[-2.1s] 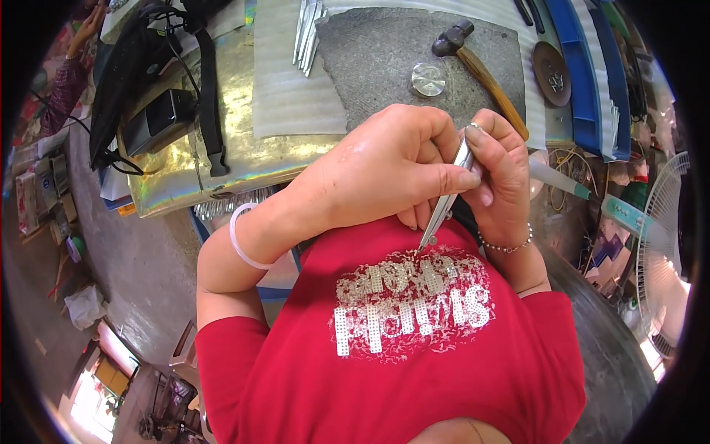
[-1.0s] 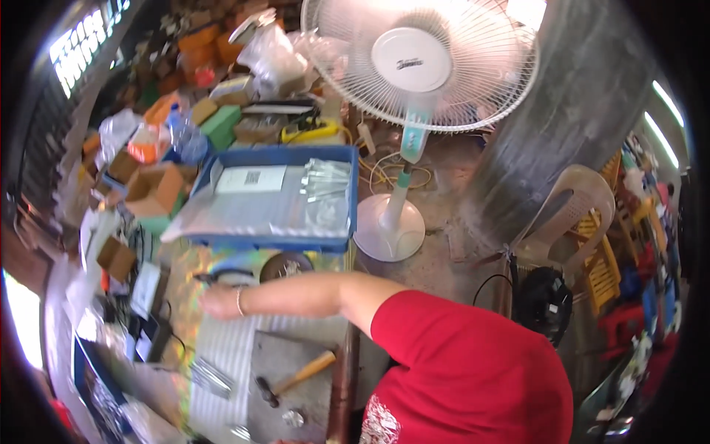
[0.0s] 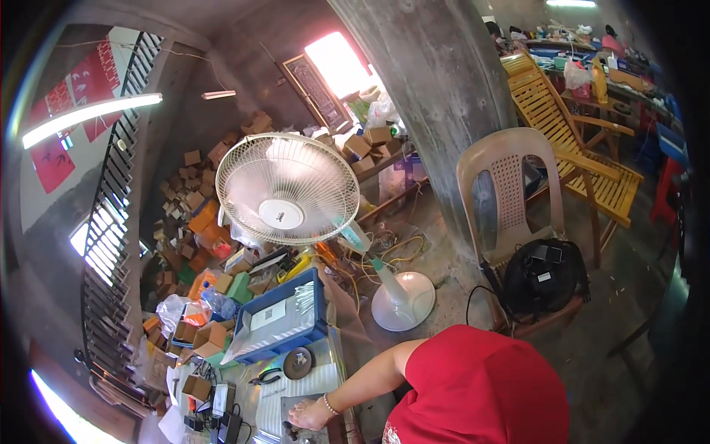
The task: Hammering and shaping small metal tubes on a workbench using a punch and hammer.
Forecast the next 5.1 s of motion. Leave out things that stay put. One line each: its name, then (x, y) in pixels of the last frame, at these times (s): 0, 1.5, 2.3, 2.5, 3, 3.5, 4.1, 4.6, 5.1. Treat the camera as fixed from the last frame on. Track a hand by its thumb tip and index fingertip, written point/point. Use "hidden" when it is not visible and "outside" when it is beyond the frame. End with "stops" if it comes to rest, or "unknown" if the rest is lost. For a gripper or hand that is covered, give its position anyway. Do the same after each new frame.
ball-peen hammer with wooden handle: (297, 426) (299, 441) (303, 422) (303, 422) (300, 420) (275, 428) (280, 427) (273, 412) (297, 415)
slim silver metal tube: hidden outside outside outside outside (313, 439) (313, 439) outside outside
left hand: outside outside outside outside outside/(302, 443) outside/(306, 443) outside/(308, 443) outside outside
right hand: (306, 426)/(297, 418) (316, 442)/(298, 440) (314, 428)/(305, 428) (314, 428)/(305, 428) (312, 429)/(304, 428) (291, 433)/(275, 432) (288, 421)/(276, 424) (286, 409)/(266, 412) (298, 437)/(283, 437)

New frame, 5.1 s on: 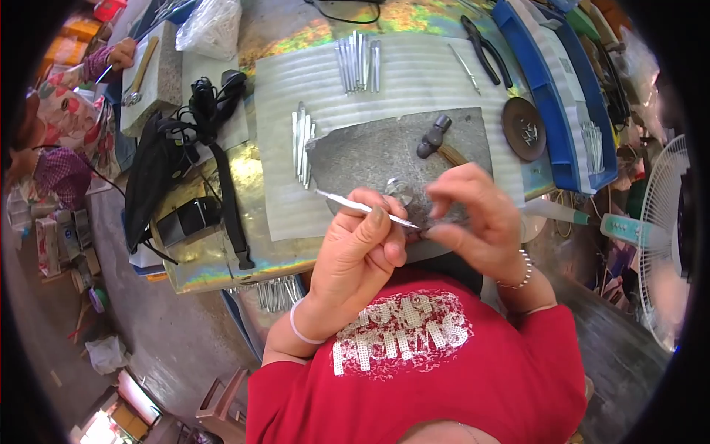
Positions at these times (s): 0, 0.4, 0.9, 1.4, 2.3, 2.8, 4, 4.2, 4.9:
slim silver metal tube: (366, 209) (410, 236) (399, 270) (397, 271) (400, 261) (403, 246) (338, 55) hidden hidden
left hand: (371, 205)/(379, 201) (381, 255)/(382, 241) (401, 279)/(395, 269) (397, 272)/(397, 263) (402, 263)/(400, 253) (400, 251)/(399, 239) (343, 57)/(332, 46) (318, 68)/(311, 57) (278, 148)/(274, 130)
right hand: (433, 229)/(430, 191) (427, 222)/(423, 216) (396, 249)/(392, 247) (389, 245)/(389, 244) (391, 232)/(390, 235) (405, 209)/(398, 215) (424, 225)/(429, 216) (424, 223)/(428, 215) (461, 187)/(465, 152)

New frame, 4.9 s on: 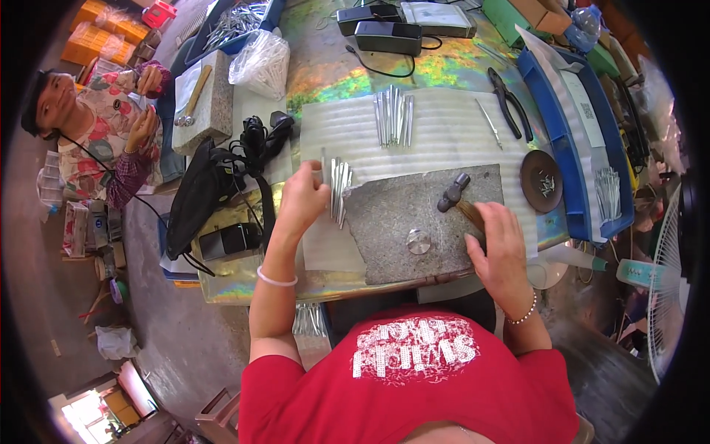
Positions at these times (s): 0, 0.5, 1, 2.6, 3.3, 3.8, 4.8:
ball-peen hammer with wooden handle: (468, 209) (527, 184) (561, 185) (543, 158) (476, 225) (458, 245) (451, 244)
slim silver metal tube: (324, 169) (334, 239) (352, 250) (355, 249) (374, 247) (390, 242) (375, 254)
left hand: (321, 186)/(318, 169) (347, 242)/(338, 236) (370, 248)/(370, 244) (374, 248)/(374, 245) (388, 260)/(396, 256) (397, 254)/(407, 249) (397, 266)/(401, 261)
right hand: (478, 236)/(483, 206) (516, 198)/(518, 189) (557, 191)/(558, 187) (547, 174)/(550, 174) (458, 264)/(457, 257) (434, 283)/(435, 265) (435, 268)/(430, 258)

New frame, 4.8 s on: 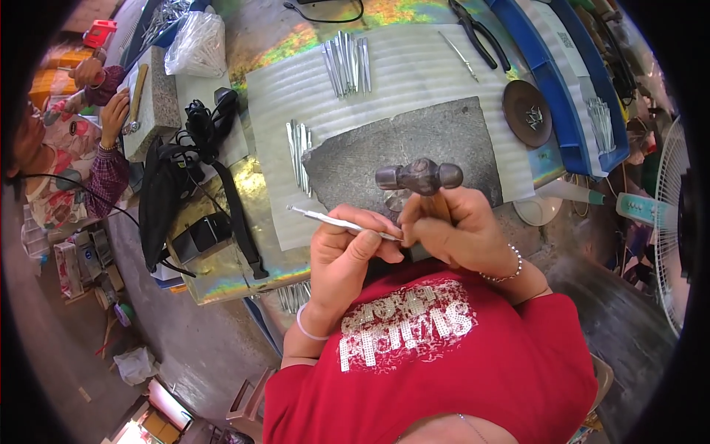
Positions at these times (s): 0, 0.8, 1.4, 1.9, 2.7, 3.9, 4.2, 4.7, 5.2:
ball-peen hammer with wooden handle: (430, 196) (450, 183) (448, 185) (463, 208) (479, 254) (622, 374) (528, 231) (445, 158) (450, 170)
slim silver metal tube: (344, 224) (353, 206) (355, 206) (406, 235) (411, 218) (415, 214) (379, 201) (327, 193) (348, 178)
left hand: (372, 233)/(376, 226) (385, 205)/(389, 201) (387, 203)/(389, 201) (391, 224)/(403, 205) (398, 210)/(405, 207) (400, 211)/(404, 206) (403, 211)/(400, 208) (353, 203)/(367, 204) (382, 206)/(374, 179)
right hand: (417, 228)/(409, 216) (437, 205)/(438, 186) (437, 205)/(440, 186) (451, 232)/(450, 193) (495, 277)/(485, 233) (500, 284)/(493, 243) (522, 266)/(523, 214) (471, 185)/(462, 150) (488, 101)/(484, 85)

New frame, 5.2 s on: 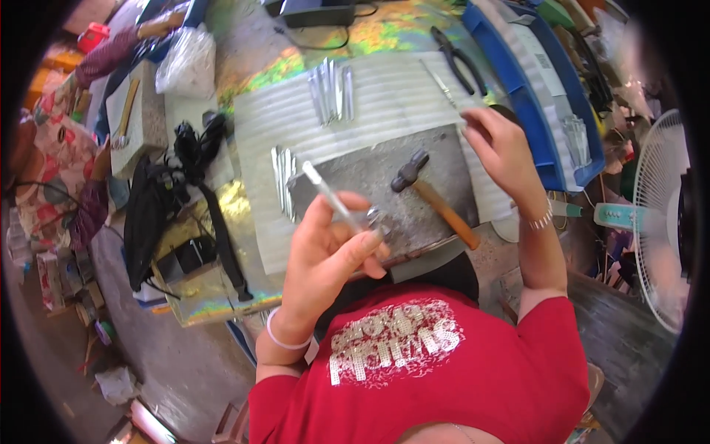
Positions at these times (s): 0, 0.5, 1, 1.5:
slim silver metal tube: (338, 205) (340, 258) (408, 240) (391, 263)
pointed silver pen-like tube: (439, 83) (439, 150) (426, 264) (406, 261)
left hand: (370, 233)/(363, 206) (338, 249)/(348, 237) (395, 253)/(403, 242) (393, 277)/(391, 264)
right hand: (471, 131)/(468, 115) (441, 79)/(443, 71) (427, 253)/(425, 249) (402, 268)/(402, 256)

